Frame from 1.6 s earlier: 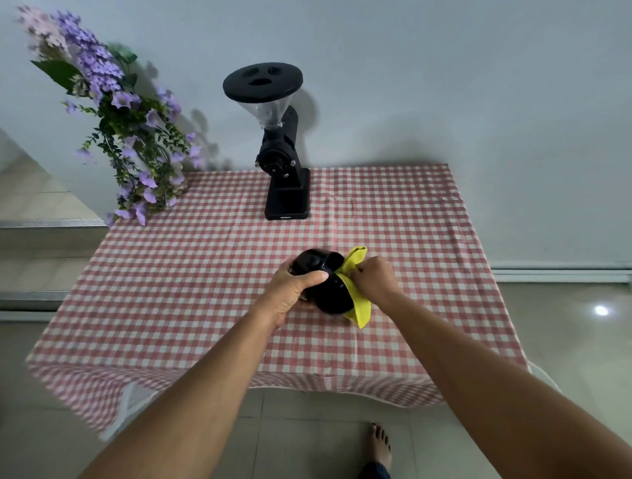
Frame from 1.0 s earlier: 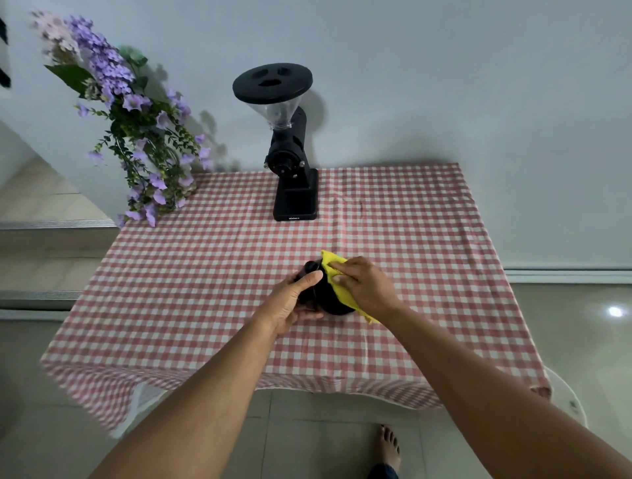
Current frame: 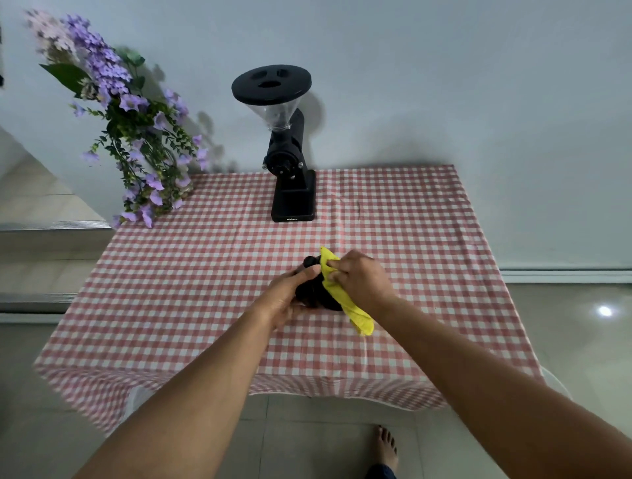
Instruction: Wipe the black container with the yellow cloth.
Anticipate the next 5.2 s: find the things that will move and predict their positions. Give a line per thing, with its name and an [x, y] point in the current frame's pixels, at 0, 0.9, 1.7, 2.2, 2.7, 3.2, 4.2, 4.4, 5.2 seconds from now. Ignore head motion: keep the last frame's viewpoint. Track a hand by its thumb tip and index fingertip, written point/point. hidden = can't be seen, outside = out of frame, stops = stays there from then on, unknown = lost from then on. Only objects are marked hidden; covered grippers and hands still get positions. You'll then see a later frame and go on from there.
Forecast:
black container: [318, 285] [322, 286] [318, 284] [316, 285] [331, 286] [329, 287] [329, 295] stops
yellow cloth: [345, 294] [357, 303] [349, 307] [344, 302] [350, 277] [380, 288] [351, 287] [363, 307] [350, 282]
left hand: [321, 268]/[323, 273] [325, 274]/[319, 272] [327, 265]/[324, 272] [327, 267]/[325, 272] [327, 272]/[319, 271] [323, 276]/[318, 272] [327, 281]/[324, 270] stops
right hand: [333, 271]/[329, 265] [347, 288]/[340, 287] [339, 288]/[344, 267] [333, 281]/[334, 262] [358, 266]/[335, 256] [373, 261]/[358, 263] [341, 271]/[329, 266] [353, 282]/[364, 292] [350, 266]/[335, 257]

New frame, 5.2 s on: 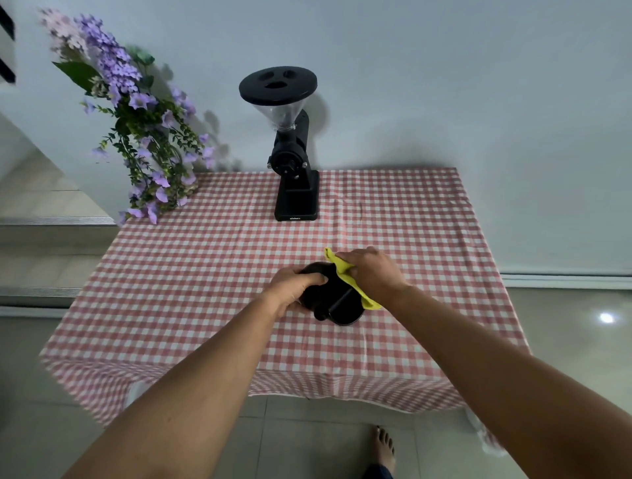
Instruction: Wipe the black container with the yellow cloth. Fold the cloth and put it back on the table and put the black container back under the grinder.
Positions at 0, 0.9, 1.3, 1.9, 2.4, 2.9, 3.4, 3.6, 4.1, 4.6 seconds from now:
black container: [331, 293] [326, 268] [336, 280] [335, 278] [339, 268] [350, 264] [351, 271] stops
yellow cloth: [352, 281] [350, 301] [369, 280] [373, 277] [368, 272] [377, 274] [390, 277] [400, 272] [411, 283] [410, 280]
left hand: [328, 280]/[320, 275] [316, 267]/[312, 269] [334, 259]/[325, 264] [325, 266]/[322, 272] [319, 253]/[324, 257] [326, 254]/[325, 245] [314, 249]/[317, 243] [312, 236]/[314, 224] [411, 245]/[408, 250] [413, 224]/[413, 230]
right hand: [351, 265]/[337, 256] [355, 277]/[366, 284] [366, 254]/[364, 260] [374, 256]/[378, 263] [373, 249]/[373, 257] [390, 253]/[385, 259] [394, 262]/[387, 261] [407, 260]/[402, 255] [410, 258]/[402, 254] [433, 287]/[447, 263]

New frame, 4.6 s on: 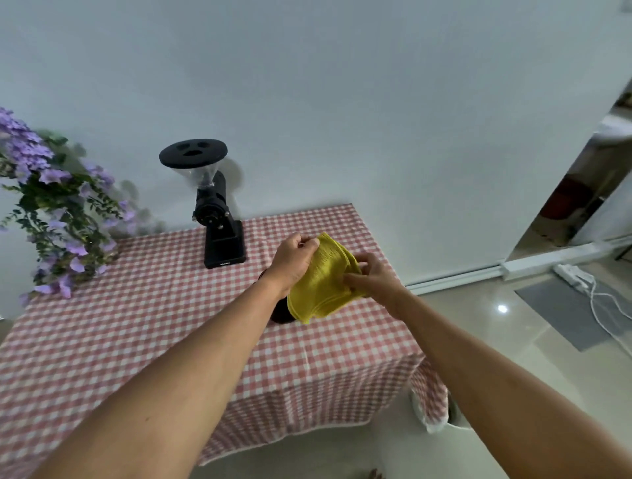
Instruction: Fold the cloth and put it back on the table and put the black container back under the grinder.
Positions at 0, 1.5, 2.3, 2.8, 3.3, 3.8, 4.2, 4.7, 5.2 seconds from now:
black container: [281, 306] [281, 306] [281, 306] [281, 306] [281, 306] [284, 293] [285, 292] [250, 277] [220, 268]
yellow cloth: [323, 279] [385, 279] [385, 320] [386, 321] [384, 312] stops
left hand: [316, 238]/[318, 243] [359, 273]/[360, 274] [353, 305]/[353, 308] [354, 306]/[353, 298] [298, 272]/[297, 267] [257, 282]/[248, 279] [263, 285]/[263, 282] [227, 271]/[229, 266] [199, 262]/[199, 259]
right hand: [340, 280]/[347, 263] [406, 257]/[393, 254] [397, 293]/[392, 289] [395, 287]/[388, 286] [348, 266]/[341, 271] [297, 277]/[298, 273] [302, 278]/[300, 272] [266, 262]/[266, 258] [237, 253]/[239, 247]

